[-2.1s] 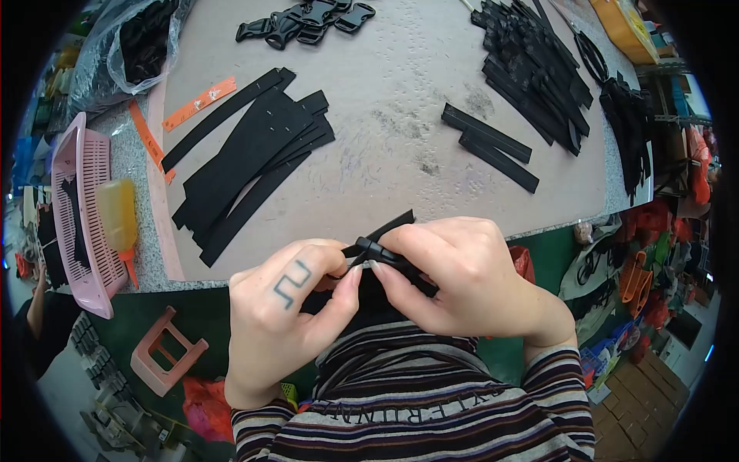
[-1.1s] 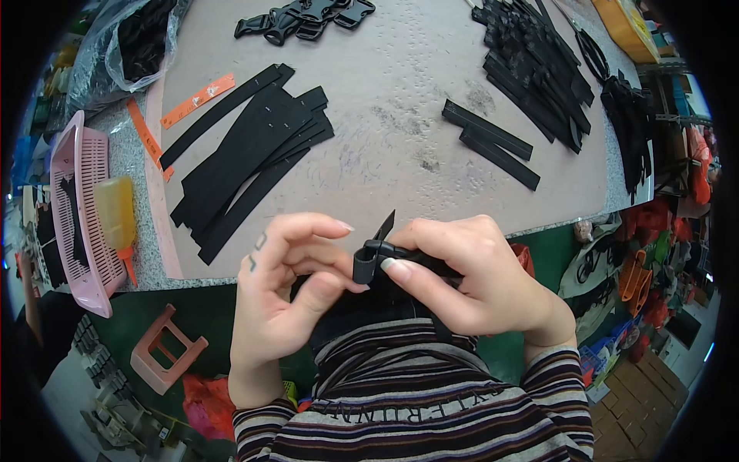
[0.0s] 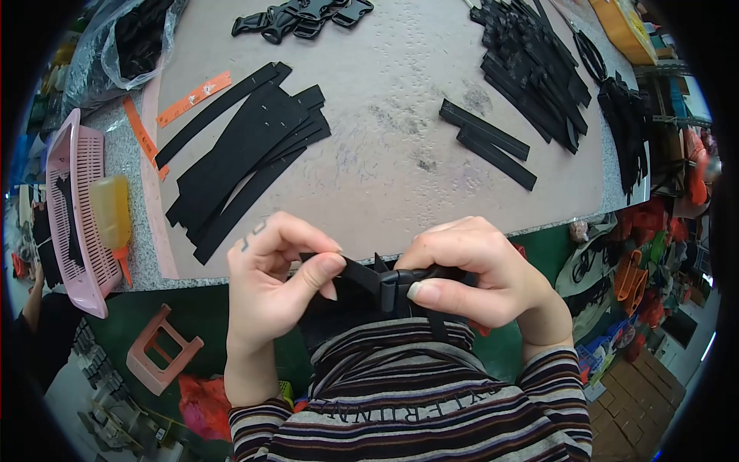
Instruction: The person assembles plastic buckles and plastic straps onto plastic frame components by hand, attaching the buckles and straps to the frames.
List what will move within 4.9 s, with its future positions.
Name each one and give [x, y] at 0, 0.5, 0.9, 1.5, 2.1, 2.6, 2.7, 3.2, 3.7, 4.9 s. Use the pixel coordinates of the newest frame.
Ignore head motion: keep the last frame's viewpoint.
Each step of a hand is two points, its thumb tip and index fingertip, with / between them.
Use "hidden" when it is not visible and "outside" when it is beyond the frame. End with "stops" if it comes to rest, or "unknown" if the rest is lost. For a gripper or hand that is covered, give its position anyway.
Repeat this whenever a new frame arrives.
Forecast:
black plastic buckle with strap: [402, 285] [397, 276] [398, 284] [410, 317] [422, 291] [426, 300] [425, 300] [434, 292] [663, 107] hidden
short black webbing strap: [359, 274] [356, 268] [350, 279] [380, 306] [377, 294] [385, 304] [387, 307] [402, 300] [664, 90] hidden
left hand: [342, 257]/[329, 248] [339, 248]/[328, 248] [353, 282]/[333, 257] [381, 303]/[349, 288] [366, 306]/[368, 258] [366, 310]/[369, 287] [371, 313]/[368, 299] [403, 310]/[388, 304] [361, 252]/[363, 204] [279, 180]/[287, 166]
right hand: [414, 296]/[405, 286] [407, 286]/[401, 280] [409, 296]/[408, 282] [422, 321]/[407, 302] [407, 313]/[406, 282] [408, 327]/[403, 296] [408, 327]/[401, 298] [437, 329]/[427, 303] [664, 118]/[664, 113] [363, 77]/[359, 66]

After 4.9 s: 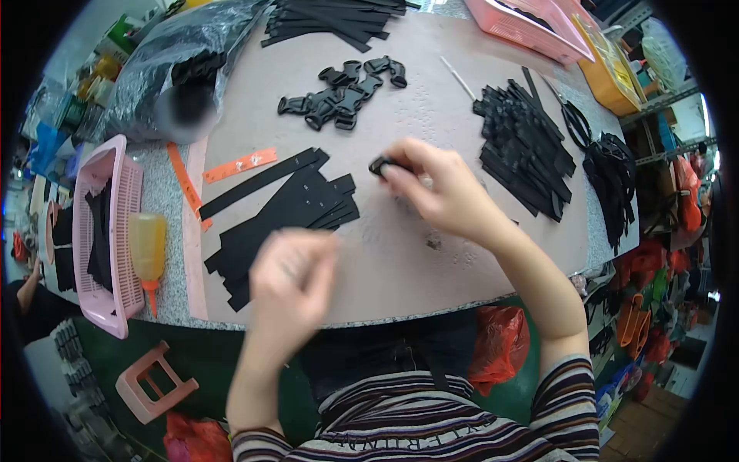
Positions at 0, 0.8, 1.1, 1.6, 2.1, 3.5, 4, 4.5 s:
black plastic buckle: [382, 166] [387, 220] [393, 219] [393, 230] [396, 253] [412, 318] [494, 303] [525, 285]
long black webbing strap: [256, 181] [341, 242] [336, 244] [348, 255] [376, 242] [355, 318] [465, 332] [536, 317]
left hand: [322, 251]/[330, 242] [349, 234]/[351, 224] [339, 248]/[344, 236] [354, 251]/[357, 236] [367, 259]/[367, 245] [382, 330]/[364, 319] [461, 342]/[448, 348] [480, 225]/[484, 204]
right hand: [390, 175]/[386, 165] [391, 236]/[386, 223] [402, 230]/[401, 211] [394, 247]/[393, 226] [393, 263]/[401, 244] [417, 334]/[394, 315] [492, 330]/[474, 314] [534, 290]/[520, 303]

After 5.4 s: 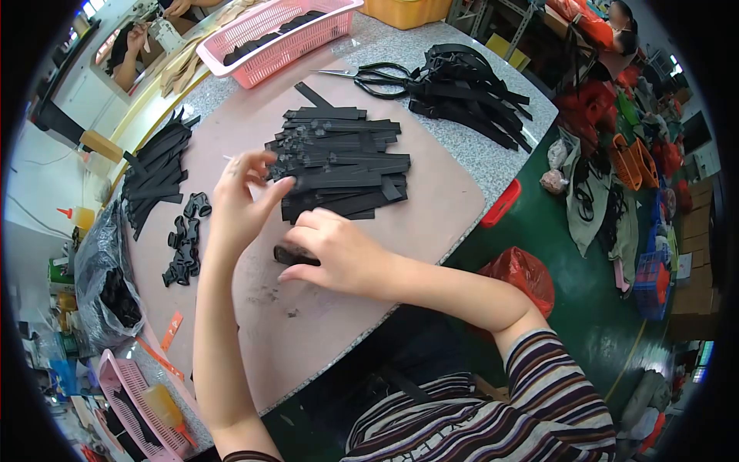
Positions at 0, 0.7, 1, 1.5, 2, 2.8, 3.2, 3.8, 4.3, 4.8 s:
black plastic buckle: [289, 254] [291, 253] [291, 252] [291, 252] [288, 252] [284, 252] [271, 359] [259, 364] [260, 366] [260, 373]
long black webbing strap: hidden [350, 272] [350, 272] [350, 272] [350, 272] [310, 261] [314, 396] [303, 401] [309, 407] hidden
bunch of short black straps: [364, 173] [364, 173] [342, 166] [346, 137] [272, 280] [247, 352] [241, 354] stops
short black webbing strap: hidden hidden hidden hidden hidden hidden [233, 365] [199, 377] [239, 408] [249, 421]
left hand: [287, 179]/[271, 153] [291, 196]/[282, 164] [279, 239]/[272, 206] [296, 267]/[294, 244] [283, 314]/[281, 291] [246, 371]/[227, 360] [262, 369]/[250, 356] [216, 379]/[207, 372] [250, 382]/[231, 376] [254, 390]/[244, 385]
right hand: [290, 275]/[295, 247] [346, 199]/[349, 156] [370, 186]/[348, 159] [369, 151]/[361, 130] [281, 286]/[271, 281] [304, 265]/[306, 242] [291, 373]/[287, 362] [270, 373]/[277, 372] [272, 378]/[276, 371] [274, 381]/[273, 371]

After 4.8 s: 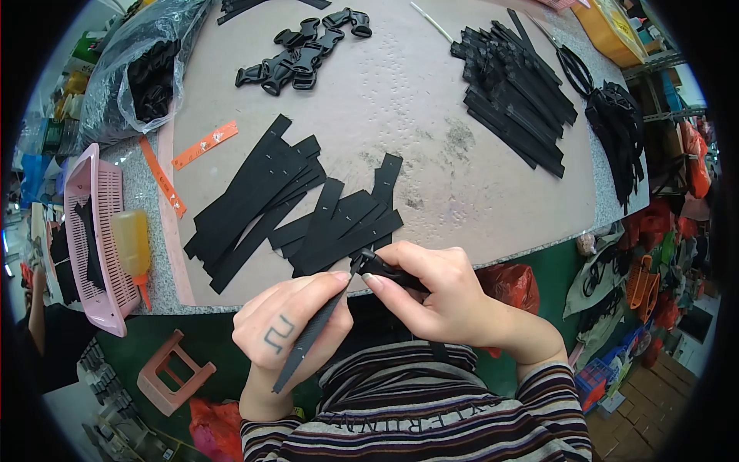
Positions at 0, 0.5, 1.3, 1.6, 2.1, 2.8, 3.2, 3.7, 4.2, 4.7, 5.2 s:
black plastic buckle: [372, 264] [374, 275] [390, 297] [386, 285] [375, 299] [394, 310] [396, 328] [390, 306] [391, 298] [398, 308] [412, 343]
long black webbing strap: hidden hidden [433, 317] [428, 313] hidden hidden [447, 320] [443, 327] [439, 334] [436, 341] [439, 335]
short black webbing strap: [311, 333] [314, 300] [382, 275] [383, 264] [373, 282] [380, 327] [378, 340] [380, 294] [383, 281] [385, 297] [387, 337]
left hand: [335, 284]/[339, 275] [343, 279]/[341, 264] [366, 321]/[363, 309] [358, 292]/[350, 282] [372, 311]/[346, 276] [374, 301]/[374, 282] [364, 341]/[359, 323] [378, 322]/[360, 282] [376, 312]/[366, 285] [374, 309]/[367, 290] [376, 345]/[354, 324]
right hand: [374, 283]/[377, 267] [378, 293]/[381, 276] [392, 312]/[398, 297] [391, 304]/[396, 284] [383, 318]/[386, 294] [403, 333]/[401, 317] [404, 347]/[391, 323] [398, 324]/[401, 308] [396, 315]/[400, 302] [412, 324]/[405, 310] [417, 368]/[409, 339]

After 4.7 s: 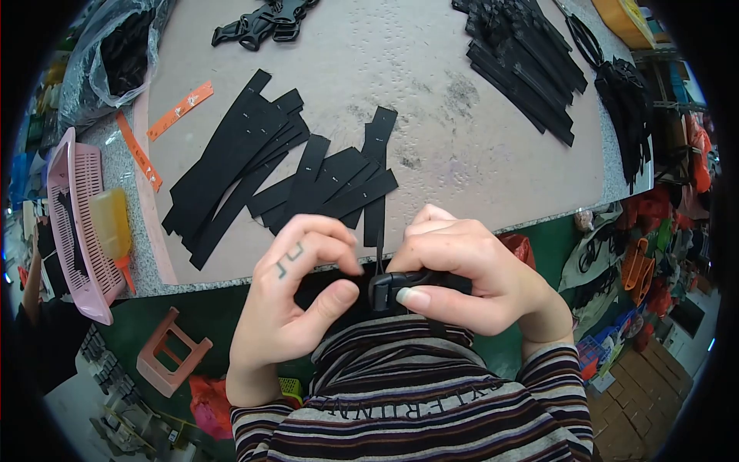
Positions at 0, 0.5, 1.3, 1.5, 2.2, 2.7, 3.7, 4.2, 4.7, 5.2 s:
black plastic buckle: [393, 286] [413, 329] [423, 303] [424, 299] [413, 281] [414, 299] [424, 302] [417, 311] [390, 318] [399, 316]
long black webbing strap: [436, 325] [440, 316] [446, 304] [446, 301] [423, 316] [434, 285] [449, 230] [437, 229] [430, 225] [433, 213]
short black webbing strap: [376, 271] [379, 319] [372, 306] [371, 304] [366, 279] [363, 302] [393, 305] [390, 313] [385, 337] [393, 333]
left hand: [365, 285]/[357, 262] [367, 328]/[341, 303] [361, 306]/[349, 292] [359, 306]/[346, 294] [338, 268]/[328, 255] [375, 311]/[371, 300] [375, 328]/[384, 326] [374, 323]/[376, 325] [368, 347]/[379, 351] [373, 348]/[384, 352]
right hand: [409, 304]/[400, 287] [415, 354]/[405, 321] [393, 317]/[392, 306] [391, 313]/[390, 299] [401, 281]/[392, 285] [412, 322]/[406, 288] [409, 321]/[401, 277] [414, 314]/[396, 292] [418, 322]/[409, 312] [425, 313]/[416, 302]

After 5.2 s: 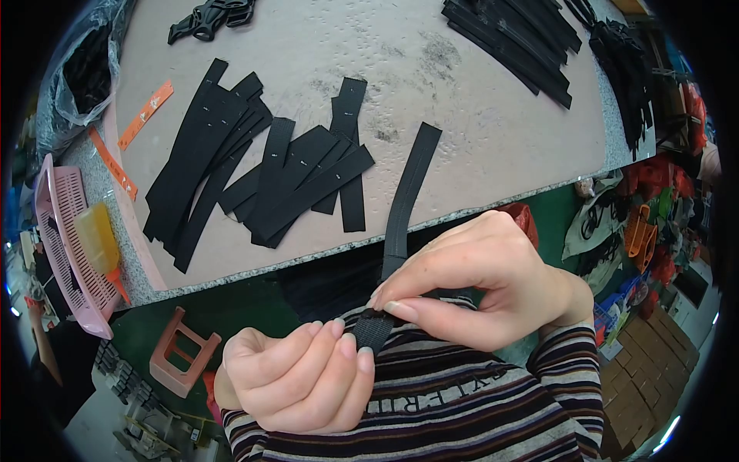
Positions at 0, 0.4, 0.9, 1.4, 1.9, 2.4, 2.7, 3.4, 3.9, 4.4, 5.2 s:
black plastic buckle: [376, 314] [378, 313] [400, 312] [552, 225] hidden hidden hidden hidden hidden hidden hidden
long black webbing strap: [409, 193] [409, 193] [433, 167] [533, 162] hidden hidden hidden hidden hidden hidden hidden
short black webbing strap: [371, 334] [372, 333] [371, 327] [577, 250] hidden hidden hidden hidden hidden hidden hidden
black plastic buckle: hidden hidden hidden hidden hidden outside [309, 46] [294, 144] [294, 115] [307, 176] [297, 204]
long black webbing strap: hidden hidden hidden hidden hidden hidden hidden [184, 181] [214, 191] [248, 216] [247, 231]
left hand: [351, 351]/[364, 354] [351, 351]/[364, 354] [364, 330]/[360, 336] [350, 264]/[302, 217] [341, 270]/[348, 260] [340, 270]/[347, 267] [218, 194]/[205, 185] [205, 190]/[184, 182] [224, 219]/[199, 205] [243, 229]/[226, 210] [256, 225]/[244, 195]
right hand: [406, 310]/[394, 299] [407, 307]/[396, 298] [395, 335]/[399, 310] [545, 260]/[559, 207] [572, 50]/[581, 42] outside [314, 48]/[308, 37] [317, 145]/[296, 121] [305, 111]/[265, 105] [303, 202]/[304, 161] [299, 225]/[300, 186]

